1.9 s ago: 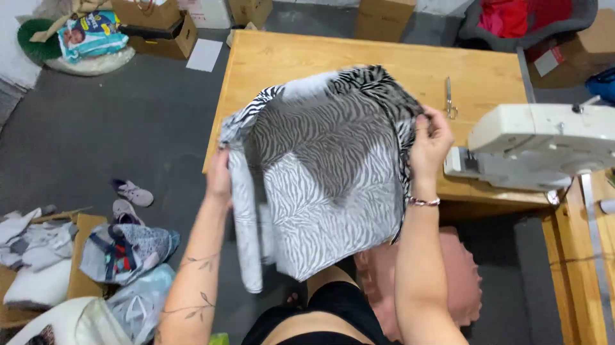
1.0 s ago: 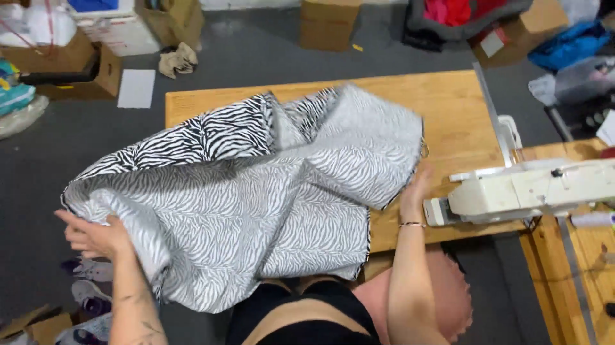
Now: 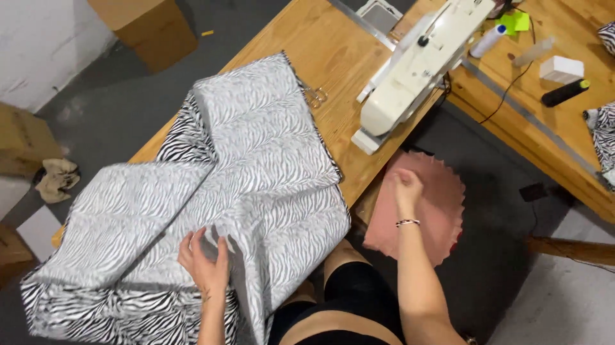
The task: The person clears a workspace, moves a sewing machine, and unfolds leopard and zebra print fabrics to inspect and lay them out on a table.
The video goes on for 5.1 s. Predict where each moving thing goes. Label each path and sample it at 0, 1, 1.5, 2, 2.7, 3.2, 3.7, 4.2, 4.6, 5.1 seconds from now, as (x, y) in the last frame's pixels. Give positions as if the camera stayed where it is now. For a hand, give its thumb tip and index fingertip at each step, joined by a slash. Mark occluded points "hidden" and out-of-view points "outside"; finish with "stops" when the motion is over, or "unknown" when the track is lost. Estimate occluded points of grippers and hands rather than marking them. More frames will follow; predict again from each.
large zebra print fabric: (197, 206) (279, 93) stops
white sewing machine: (423, 67) (418, 72) (402, 69) (398, 51) (403, 39) (408, 35) stops
metal scissors: (313, 94) (313, 94) (313, 94) (313, 94) (313, 94) (313, 94) (310, 90) (344, 117) (432, 144) (518, 103)
left hand: (222, 240)/(206, 229) (364, 115)/(366, 113) (344, 97)/(336, 80) (334, 19)/(331, 37) outside/(346, 20) (351, 79)/(344, 73) (328, 189)/(321, 172) (329, 198)/(319, 171) (349, 186)/(326, 150) (351, 185)/(329, 142)
right hand: (396, 174)/(395, 170) (479, 46)/(474, 45) (483, 77)/(478, 73) (458, 101)/(464, 94) (453, 102)/(454, 96) (442, 100)/(451, 93) (316, 111)/(313, 89) (348, 130)/(349, 119) (430, 150)/(432, 148) (515, 106)/(520, 106)

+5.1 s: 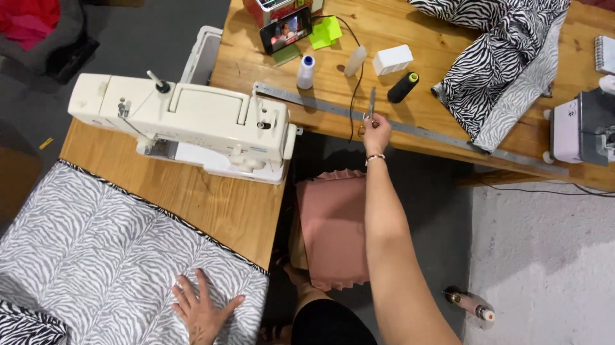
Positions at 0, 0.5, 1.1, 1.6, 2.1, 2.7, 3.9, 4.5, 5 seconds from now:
large zebra print fabric: (111, 268) (111, 268) (111, 268) (111, 268) outside outside outside outside outside
metal scissors: (370, 111) (365, 115) (360, 120) stops
small translucent plastic tool: (356, 61) (355, 63) (354, 117) (213, 224) (210, 208) stops
left hand: (244, 300)/(196, 270) (246, 299)/(195, 271) (242, 295)/(196, 271) (213, 320)/(197, 307) outside outside outside outside outside
right hand: (368, 119)/(372, 115) (353, 79)/(374, 57) (353, 120)/(367, 109) (216, 235)/(221, 224) (200, 298)/(185, 288) outside/(143, 334) outside/(135, 321) (155, 322)/(138, 282) (195, 330)/(184, 311)

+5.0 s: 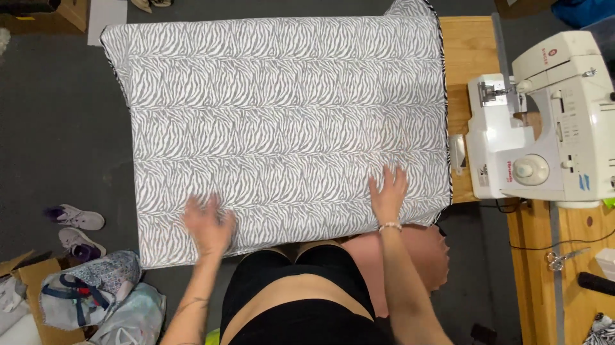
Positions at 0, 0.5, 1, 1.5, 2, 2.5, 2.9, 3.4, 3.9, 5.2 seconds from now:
large zebra print fabric: (288, 134) (288, 134) (288, 134) (302, 143) (300, 143) (301, 141) (306, 141) (243, 116) stops
stool with pink ruffled cushion: (404, 266) (404, 266) (404, 266) (404, 266) (404, 266) (404, 266) (404, 266) (404, 266) (408, 268) (387, 259)
left hand: (232, 217)/(214, 200) (286, 203)/(265, 171) (297, 204)/(298, 183) (365, 222)/(365, 218) (360, 209)/(356, 216) (361, 214)/(357, 217) (374, 219)/(364, 219) (362, 249)/(361, 233) (324, 304)/(322, 297) (371, 253)/(352, 255)
right hand: (371, 179)/(385, 166) (364, 173)/(374, 156) (434, 220)/(439, 202) (439, 208)/(440, 208) (437, 204)/(438, 206) (435, 205)/(442, 208) (438, 206)/(442, 208) (415, 271)/(417, 270) (405, 303)/(402, 303) (432, 255)/(428, 259)

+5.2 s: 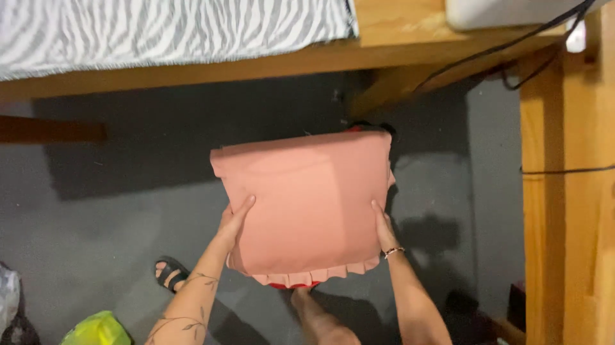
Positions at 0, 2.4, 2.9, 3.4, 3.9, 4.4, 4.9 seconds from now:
stool with pink ruffled cushion: (306, 206) (150, 225) stops
roll of black ribbon: hidden (315, 190) outside hidden hidden hidden hidden
left hand: (259, 193)/(240, 200) (225, 259)/(222, 237) outside unknown
right hand: (368, 195)/(368, 203) (308, 193)/(326, 183) unknown

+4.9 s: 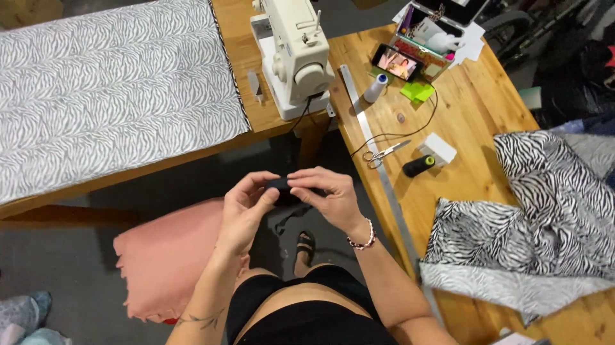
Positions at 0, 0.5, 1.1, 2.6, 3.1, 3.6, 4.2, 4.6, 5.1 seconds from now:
roll of black ribbon: (279, 186) (299, 154) (304, 152) (307, 154) (311, 154) (308, 157) (307, 159) (311, 157) (308, 154)
left hand: (277, 189)/(276, 176) (306, 156)/(302, 142) (312, 151)/(309, 136) (314, 152)/(312, 138) (316, 155)/(312, 142) (316, 159)/(308, 138) (315, 164)/(309, 151) (306, 161)/(298, 154) (295, 156)/(293, 150)
right hand: (289, 191)/(288, 184) (310, 157)/(308, 150) (317, 154)/(315, 143) (315, 156)/(314, 150) (318, 152)/(317, 146) (316, 154)/(314, 147) (317, 158)/(315, 152) (321, 155)/(319, 147) (322, 152)/(320, 143)

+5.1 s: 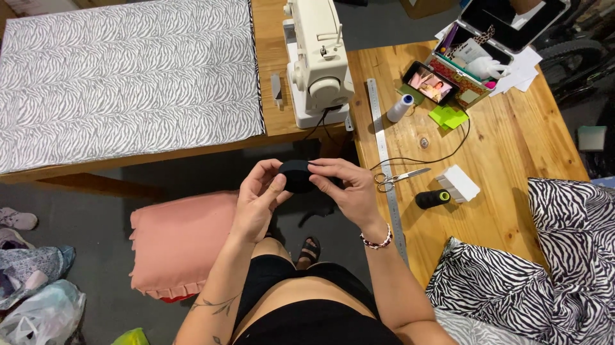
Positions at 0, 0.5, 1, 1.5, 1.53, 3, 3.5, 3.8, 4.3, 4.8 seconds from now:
roll of black ribbon: (296, 175) (292, 177) (289, 178) (288, 180) (290, 179) (281, 188) hidden hidden hidden hidden
left hand: (283, 174)/(284, 168) (280, 176)/(281, 169) (286, 182)/(285, 170) (285, 182)/(284, 169) (284, 181)/(283, 169) (282, 191)/(291, 180) (244, 175)/(213, 157) (245, 182)/(221, 159) (259, 219)/(242, 229) (226, 289)/(212, 292)
right hand: (310, 177)/(309, 167) (306, 178)/(305, 168) (298, 184)/(296, 172) (298, 185)/(295, 176) (300, 183)/(296, 174) (292, 188)/(290, 186) (424, 186)/(413, 137) (439, 196)/(428, 148) (407, 248)/(412, 283) (278, 314)/(291, 321)

